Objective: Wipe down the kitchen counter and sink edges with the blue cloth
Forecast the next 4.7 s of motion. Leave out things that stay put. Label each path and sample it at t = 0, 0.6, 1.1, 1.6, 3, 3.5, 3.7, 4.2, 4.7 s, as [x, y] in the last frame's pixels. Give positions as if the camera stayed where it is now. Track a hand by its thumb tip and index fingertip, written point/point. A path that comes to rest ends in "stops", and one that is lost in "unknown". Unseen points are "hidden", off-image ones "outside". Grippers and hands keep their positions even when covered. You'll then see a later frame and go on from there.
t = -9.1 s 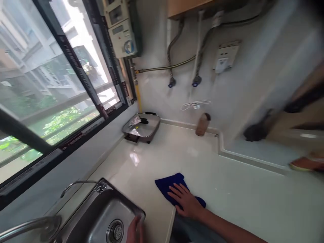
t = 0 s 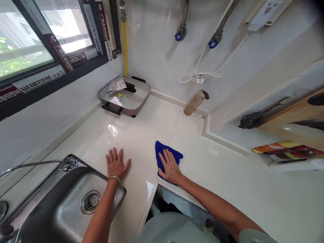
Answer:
blue cloth: [167, 159] [142, 168] [183, 176] [246, 206] [192, 143] [192, 123] [192, 120] [188, 136] [159, 157]
right hand: [160, 169]/[160, 154] [133, 183]/[135, 163] [176, 186]/[176, 168] [233, 204]/[238, 191] [181, 143]/[187, 133] [183, 121]/[191, 116] [184, 118]/[192, 114] [179, 135]/[185, 128] [149, 169]/[151, 152]

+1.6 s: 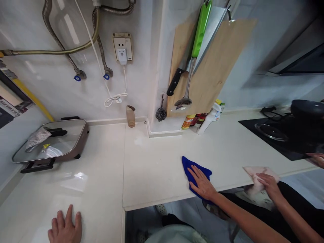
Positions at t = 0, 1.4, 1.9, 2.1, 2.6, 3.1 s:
blue cloth: [196, 177] [144, 152] [139, 135] [139, 132] [140, 148] [118, 187]
right hand: [190, 182]/[188, 169] [136, 158]/[138, 146] [131, 138]/[136, 130] [132, 134]/[137, 127] [132, 152]/[134, 142] [111, 208]/[107, 187]

